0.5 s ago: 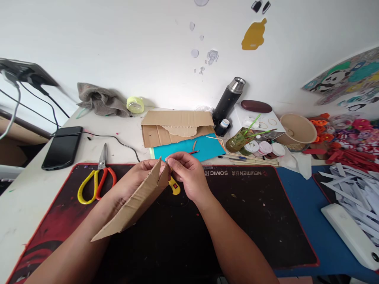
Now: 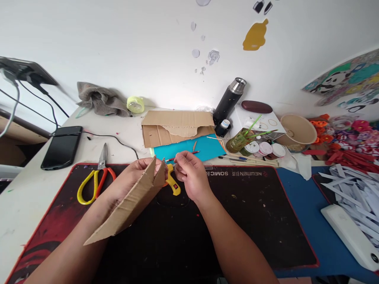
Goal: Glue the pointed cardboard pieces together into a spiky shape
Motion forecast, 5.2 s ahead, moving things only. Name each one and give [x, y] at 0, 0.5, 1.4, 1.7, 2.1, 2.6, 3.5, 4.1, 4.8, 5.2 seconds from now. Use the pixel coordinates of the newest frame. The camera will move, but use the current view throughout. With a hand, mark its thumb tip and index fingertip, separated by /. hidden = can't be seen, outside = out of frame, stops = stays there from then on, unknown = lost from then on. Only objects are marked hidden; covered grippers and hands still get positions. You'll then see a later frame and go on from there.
pointed three-panel cardboard piece: [133, 202] [134, 203] [136, 205] [142, 203] [153, 188] [162, 190] [159, 198] [157, 194] [162, 187] [162, 187]
thin brown string: [170, 160] hidden hidden [173, 158] [173, 160] hidden hidden [133, 167] [137, 167] hidden
left hand: [169, 169]/[159, 176] [172, 170]/[170, 175] [171, 172]/[168, 176] [163, 157]/[161, 161] [149, 149]/[149, 150] [153, 153]/[154, 147] [154, 157]/[153, 161] [133, 144]/[132, 146] [134, 142]/[136, 156] [157, 157]/[158, 157]
right hand: [176, 153]/[176, 163] [168, 161]/[165, 164] [174, 155]/[165, 161] [176, 152]/[174, 159] [179, 151]/[184, 166] [166, 159]/[169, 162] [162, 166]/[167, 172] [162, 169]/[167, 174] [170, 161]/[172, 164] [169, 160]/[172, 164]

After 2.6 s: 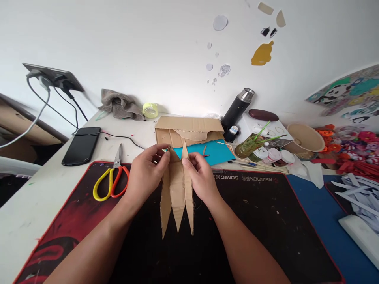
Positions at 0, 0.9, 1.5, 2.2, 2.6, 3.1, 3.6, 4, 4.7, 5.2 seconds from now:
pointed three-panel cardboard piece: [177, 188] [174, 195] [171, 193] [176, 186] [176, 186] [173, 195] [177, 196] [179, 197] [179, 192] [177, 190]
left hand: [170, 151]/[170, 147] [172, 154]/[169, 159] [154, 141]/[152, 144] [154, 140]/[153, 154] [174, 156]/[172, 156] [178, 160]/[178, 157] [179, 162]/[179, 158] [179, 162]/[181, 157] [182, 162]/[178, 166] [176, 160]/[172, 164]
right hand: [183, 156]/[184, 161] [177, 165]/[181, 171] [176, 168]/[181, 173] [185, 160]/[185, 164] [183, 159]/[186, 164] [184, 158]/[185, 164] [184, 159]/[189, 166] [185, 159]/[192, 167] [188, 156]/[190, 161] [183, 159]/[183, 161]

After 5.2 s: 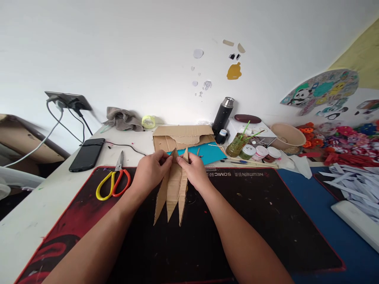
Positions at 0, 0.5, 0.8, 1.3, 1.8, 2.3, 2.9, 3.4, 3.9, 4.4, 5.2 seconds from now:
pointed three-panel cardboard piece: [173, 185] [174, 185] [170, 181] [172, 183] [170, 184] [169, 186] [165, 187] [171, 180] [173, 179] stops
left hand: [171, 158]/[168, 163] [175, 159]/[172, 161] [168, 157]/[167, 158] [170, 159]/[170, 159] [170, 157]/[168, 159] [165, 152]/[165, 154] [164, 152]/[164, 157] [166, 150]/[166, 154] [171, 155]/[169, 162] [172, 156]/[169, 163] [171, 151]/[169, 158]
right hand: [176, 157]/[178, 160] [179, 156]/[180, 159] [175, 157]/[176, 158] [176, 160]/[176, 161] [175, 161]/[175, 161] [174, 163]/[176, 165] [170, 165]/[174, 169] [178, 157]/[178, 158] [180, 156]/[180, 157] stops

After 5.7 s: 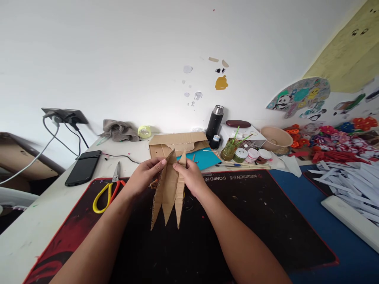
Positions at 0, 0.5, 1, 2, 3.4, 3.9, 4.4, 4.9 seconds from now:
pointed three-panel cardboard piece: [169, 188] [172, 189] [171, 194] [171, 202] [172, 183] [171, 180] [173, 181] [171, 192]
thin brown string: hidden hidden hidden [189, 166] [179, 157] [183, 154] hidden hidden
left hand: [167, 160]/[169, 165] [168, 163]/[167, 169] [170, 166]/[167, 172] [172, 174]/[162, 179] [167, 163]/[165, 166] [163, 159]/[163, 162] [165, 160]/[164, 165] [170, 166]/[160, 173]
right hand: [173, 163]/[173, 162] [177, 157]/[176, 162] [175, 162]/[176, 165] [197, 149]/[202, 155] [182, 155]/[184, 162] [191, 149]/[196, 162] [175, 159]/[178, 169] [173, 161]/[174, 168]

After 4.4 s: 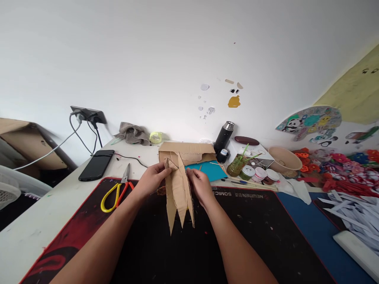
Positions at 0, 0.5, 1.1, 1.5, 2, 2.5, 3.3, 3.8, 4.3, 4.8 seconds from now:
pointed three-panel cardboard piece: [179, 190] [177, 201] [180, 201] [179, 201] [175, 206] [175, 208] [172, 212] [171, 215] stops
left hand: [175, 169]/[173, 173] [179, 175]/[168, 181] [180, 172]/[177, 177] [180, 172]/[175, 176] [180, 174]/[175, 178] [179, 171]/[174, 177] [181, 173]/[172, 181] [181, 177]/[173, 181] stops

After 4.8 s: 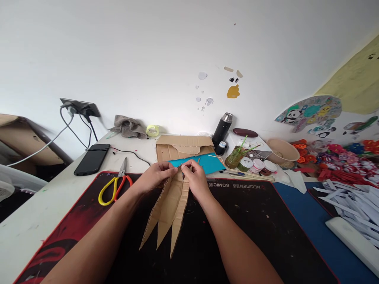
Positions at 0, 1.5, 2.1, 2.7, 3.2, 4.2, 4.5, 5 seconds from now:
pointed three-panel cardboard piece: [169, 207] [167, 205] [170, 200] [166, 192] [172, 192] [176, 190] stops
left hand: [181, 171]/[172, 174] [180, 167]/[182, 165] [181, 170]/[181, 169] [176, 161]/[175, 160] [176, 160]/[176, 161] [177, 162]/[176, 165] stops

